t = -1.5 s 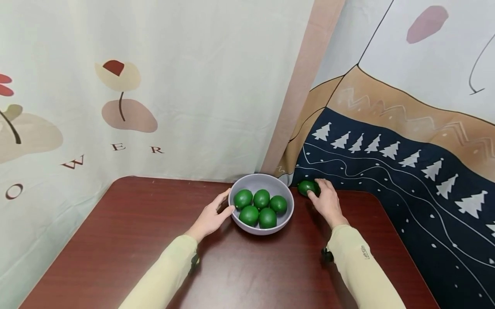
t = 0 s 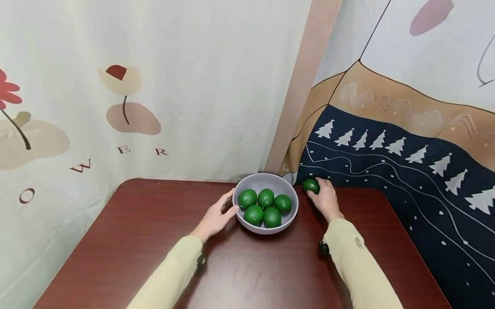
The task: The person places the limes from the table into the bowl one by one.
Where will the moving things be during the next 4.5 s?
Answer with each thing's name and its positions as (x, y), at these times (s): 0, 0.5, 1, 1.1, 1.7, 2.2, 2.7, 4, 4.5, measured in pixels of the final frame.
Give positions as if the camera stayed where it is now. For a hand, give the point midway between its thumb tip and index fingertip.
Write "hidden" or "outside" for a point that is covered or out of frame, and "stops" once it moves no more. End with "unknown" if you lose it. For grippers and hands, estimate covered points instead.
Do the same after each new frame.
green lime: (310, 186) (310, 186) (310, 186) (311, 186) (310, 188) (311, 191) (311, 194) (310, 202) (308, 204)
right hand: (307, 185) (307, 185) (307, 185) (307, 186) (306, 189) (307, 190) (305, 194) (304, 202) (302, 204)

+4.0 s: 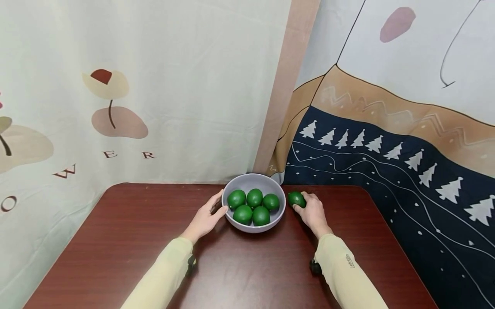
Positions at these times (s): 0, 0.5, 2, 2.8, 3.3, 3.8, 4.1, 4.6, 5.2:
green lime: (297, 200) (296, 202) (297, 196) (294, 187) (288, 183) (280, 182) (276, 183) (274, 185) (272, 186)
right hand: (291, 200) (290, 202) (291, 195) (289, 186) (283, 183) (273, 182) (270, 183) (267, 184) (266, 184)

